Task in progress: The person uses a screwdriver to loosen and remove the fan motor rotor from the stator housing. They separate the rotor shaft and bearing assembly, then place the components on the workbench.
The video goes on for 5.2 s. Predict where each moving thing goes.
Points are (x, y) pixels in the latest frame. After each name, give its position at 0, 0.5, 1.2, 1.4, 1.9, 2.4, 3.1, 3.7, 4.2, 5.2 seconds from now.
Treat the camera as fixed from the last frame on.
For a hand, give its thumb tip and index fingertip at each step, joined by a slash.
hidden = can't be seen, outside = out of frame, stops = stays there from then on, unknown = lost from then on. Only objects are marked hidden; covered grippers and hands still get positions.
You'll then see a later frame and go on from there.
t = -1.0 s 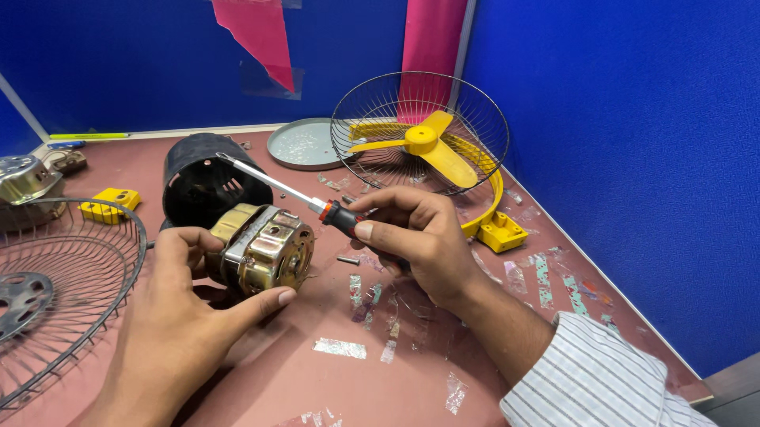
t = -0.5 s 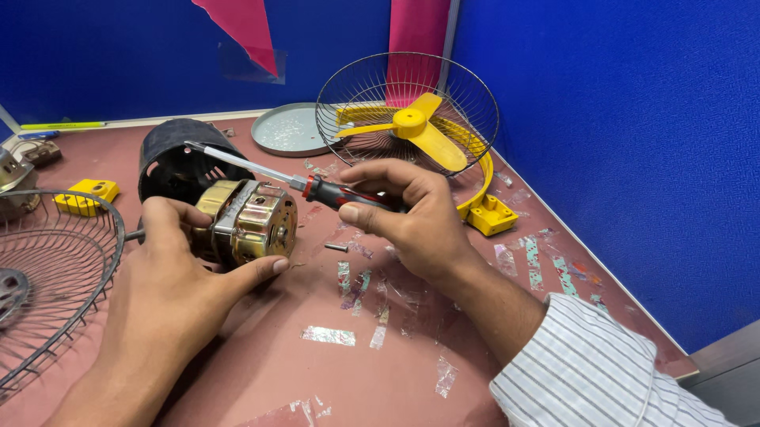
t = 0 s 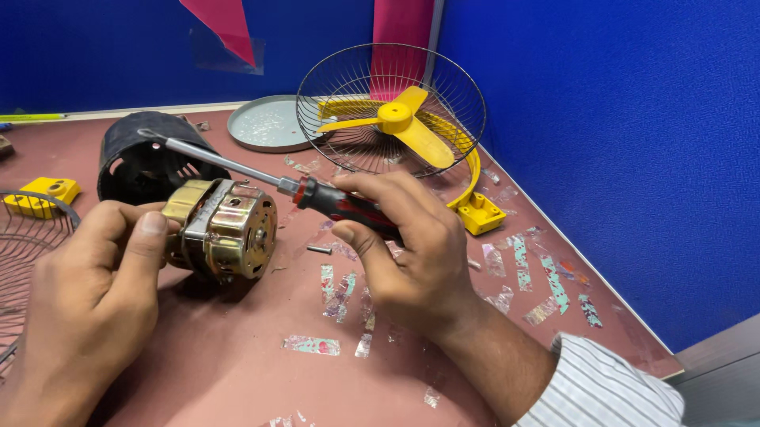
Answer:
red and black screwdriver: (302, 192) (317, 223) (341, 172) (339, 219) (341, 247) (334, 247) (332, 253) (334, 250) (334, 251) (353, 218)
left hand: (157, 221)/(162, 224) (172, 238)/(167, 215) (181, 240)/(176, 218) (180, 238)/(178, 218) (181, 238)/(178, 220) (182, 236)/(178, 214) (179, 238)/(178, 216) (182, 237)/(180, 215) (181, 238)/(177, 216) (260, 249)/(185, 177)
right hand: (337, 227)/(342, 184) (360, 250)/(362, 224) (368, 204)/(364, 167) (374, 235)/(368, 208) (375, 259)/(370, 237) (369, 262)/(363, 238) (364, 281)/(357, 242) (390, 271)/(364, 239) (384, 275)/(365, 237) (385, 248)/(378, 209)

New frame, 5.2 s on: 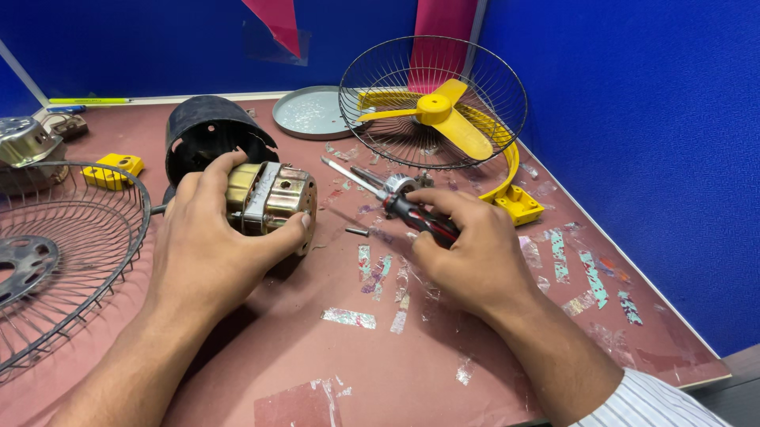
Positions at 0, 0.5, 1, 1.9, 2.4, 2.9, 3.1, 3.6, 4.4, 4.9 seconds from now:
red and black screwdriver: (392, 203) (384, 213) (383, 214) (383, 212) (380, 212) (380, 207) (384, 206) (378, 213) stops
brass-colored fan motor: (268, 204) (261, 205) (250, 218) (270, 227) (268, 228) (267, 220) (271, 221) (266, 230) stops
black plastic motor cover: (218, 140) (218, 140) (218, 140) (218, 140) (218, 140) (218, 140) (218, 140) (218, 140) (218, 140) (277, 124)
left hand: (303, 227)/(237, 156) (302, 236)/(226, 161) (293, 252)/(211, 179) (301, 277)/(248, 191) (297, 265)/(241, 177) (290, 248)/(246, 169) (291, 246)/(248, 170) (286, 250)/(249, 185) (167, 204)/(145, 164) (207, 195)/(202, 189)
right hand: (422, 233)/(416, 195) (400, 250)/(402, 217) (403, 250)/(404, 219) (400, 253)/(401, 209) (396, 252)/(400, 207) (398, 243)/(402, 201) (396, 242)/(400, 201) (400, 240)/(405, 198) (419, 216)/(418, 202) (410, 223)/(410, 212)

